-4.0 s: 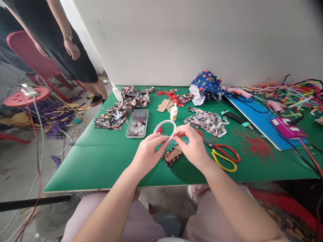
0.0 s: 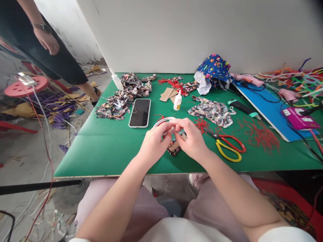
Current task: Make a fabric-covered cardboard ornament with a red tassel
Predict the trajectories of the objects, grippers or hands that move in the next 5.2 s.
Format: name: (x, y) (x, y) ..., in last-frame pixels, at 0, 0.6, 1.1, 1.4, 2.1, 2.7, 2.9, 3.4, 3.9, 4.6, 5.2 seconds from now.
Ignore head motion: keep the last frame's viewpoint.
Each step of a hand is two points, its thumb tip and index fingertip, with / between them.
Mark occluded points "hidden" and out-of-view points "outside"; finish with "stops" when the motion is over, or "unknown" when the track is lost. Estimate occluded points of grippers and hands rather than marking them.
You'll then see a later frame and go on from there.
white double-sided tape roll: (165, 124) (166, 125) (164, 128) (165, 124) (164, 124) (164, 128) (164, 127) (165, 127) (133, 120) (129, 144) (129, 144)
short strip of white tape: hidden hidden hidden hidden hidden hidden (170, 124) (171, 124) (201, 112) (175, 143) (173, 148)
left hand: (169, 133)/(176, 126) (170, 134)/(173, 120) (168, 136)/(172, 121) (166, 134)/(171, 119) (167, 134)/(172, 120) (172, 129)/(169, 118) (170, 128)/(167, 116) (169, 128)/(167, 117) (139, 128)/(137, 117) (170, 163)/(172, 155) (172, 164)/(173, 154)
right hand: (178, 132)/(169, 123) (177, 132)/(169, 123) (174, 133)/(169, 119) (174, 130)/(167, 128) (175, 134)/(166, 127) (176, 132)/(172, 125) (182, 125)/(184, 112) (182, 125)/(187, 114) (207, 112)/(218, 101) (179, 139)/(181, 132) (177, 143)/(176, 136)

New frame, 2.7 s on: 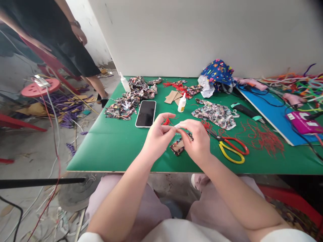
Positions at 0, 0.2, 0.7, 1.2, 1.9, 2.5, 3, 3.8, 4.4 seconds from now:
white double-sided tape roll: (171, 128) (170, 126) (171, 126) (141, 119) (136, 143) stops
short strip of white tape: hidden (176, 123) (176, 124) (205, 113) (179, 143) (177, 147) stops
left hand: (177, 128)/(175, 118) (175, 127)/(173, 117) (175, 128)/(173, 117) (148, 127)/(146, 117) (175, 162)/(176, 154) stops
right hand: (181, 132)/(179, 124) (187, 125)/(189, 113) (187, 125)/(192, 115) (211, 113)/(221, 104) (184, 139)/(185, 133) (181, 143)/(180, 136) (182, 143)/(180, 137) (181, 143)/(178, 136) (182, 143)/(177, 136)

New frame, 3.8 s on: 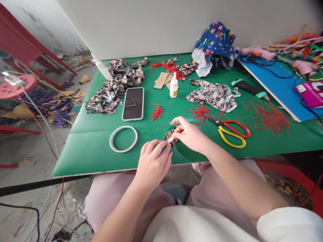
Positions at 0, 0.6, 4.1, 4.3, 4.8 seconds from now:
floral fabric-covered cardboard piece: (174, 136) (175, 135) (178, 132) (178, 133) (189, 122)
short strip of white tape: (171, 138) (171, 139) (173, 137) (171, 140) (182, 133)
left hand: (169, 155)/(173, 147) (171, 153)/(173, 146) (175, 144)/(172, 130) (175, 144)/(173, 131) (186, 138)/(176, 125)
right hand: (175, 133)/(171, 126) (176, 133)/(170, 126) (242, 133)/(233, 135) (189, 132)/(186, 135) (186, 129)/(187, 139)

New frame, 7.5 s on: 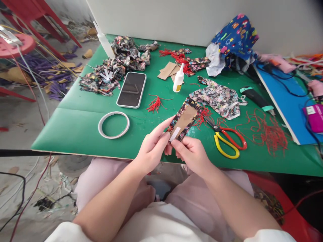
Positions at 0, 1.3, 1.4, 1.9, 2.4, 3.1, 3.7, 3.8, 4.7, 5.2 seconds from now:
floral fabric-covered cardboard piece: (183, 122) (194, 128) (194, 128) (194, 128) (193, 128) (181, 118) (177, 114) (177, 114) (174, 113) (175, 113)
short strip of white tape: (175, 134) (185, 140) (184, 140) (185, 140) (184, 140) (177, 129) (178, 126) stops
left hand: (169, 134)/(173, 117) (166, 127)/(167, 124) (172, 131)/(169, 122) (177, 137)/(175, 135) (173, 136)/(171, 135) (174, 131)/(174, 142) (174, 133)/(177, 141) (175, 134)/(178, 141) (176, 135)/(178, 143) (177, 137)/(178, 144)
right hand: (172, 143)/(173, 156) (186, 127)/(188, 142) (185, 127)/(188, 143) (185, 128)/(187, 143) (184, 129)/(190, 145) (191, 128)/(192, 130) (181, 135)/(178, 130) (181, 135)/(178, 130) stops

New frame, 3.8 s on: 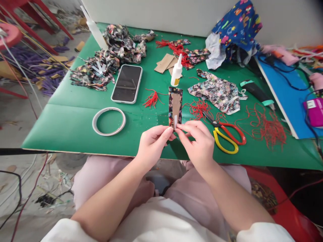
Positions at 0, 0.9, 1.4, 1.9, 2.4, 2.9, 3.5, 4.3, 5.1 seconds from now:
left hand: (173, 130)/(176, 137) (174, 131)/(176, 139) (175, 133)/(176, 140) stops

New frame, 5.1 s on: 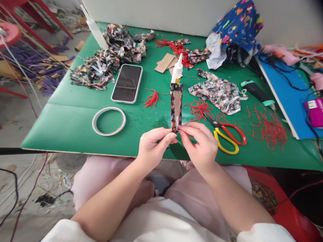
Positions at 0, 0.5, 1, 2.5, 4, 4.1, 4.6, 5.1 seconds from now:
floral fabric-covered cardboard piece: (177, 108) (177, 108) (174, 109) (184, 113) stops
left hand: (175, 134)/(177, 141) (176, 135)/(177, 141) (176, 136)/(178, 141) (176, 135)/(177, 133) (173, 132)/(176, 132) (173, 133)/(175, 131) (173, 132)/(175, 131) (174, 131)/(177, 131)
right hand: (183, 133)/(178, 128) (182, 134)/(177, 129) (183, 133)/(177, 128) (181, 134)/(179, 132) (180, 133)/(177, 133) (179, 133)/(177, 134) (187, 128)/(186, 129) (188, 127)/(186, 127)

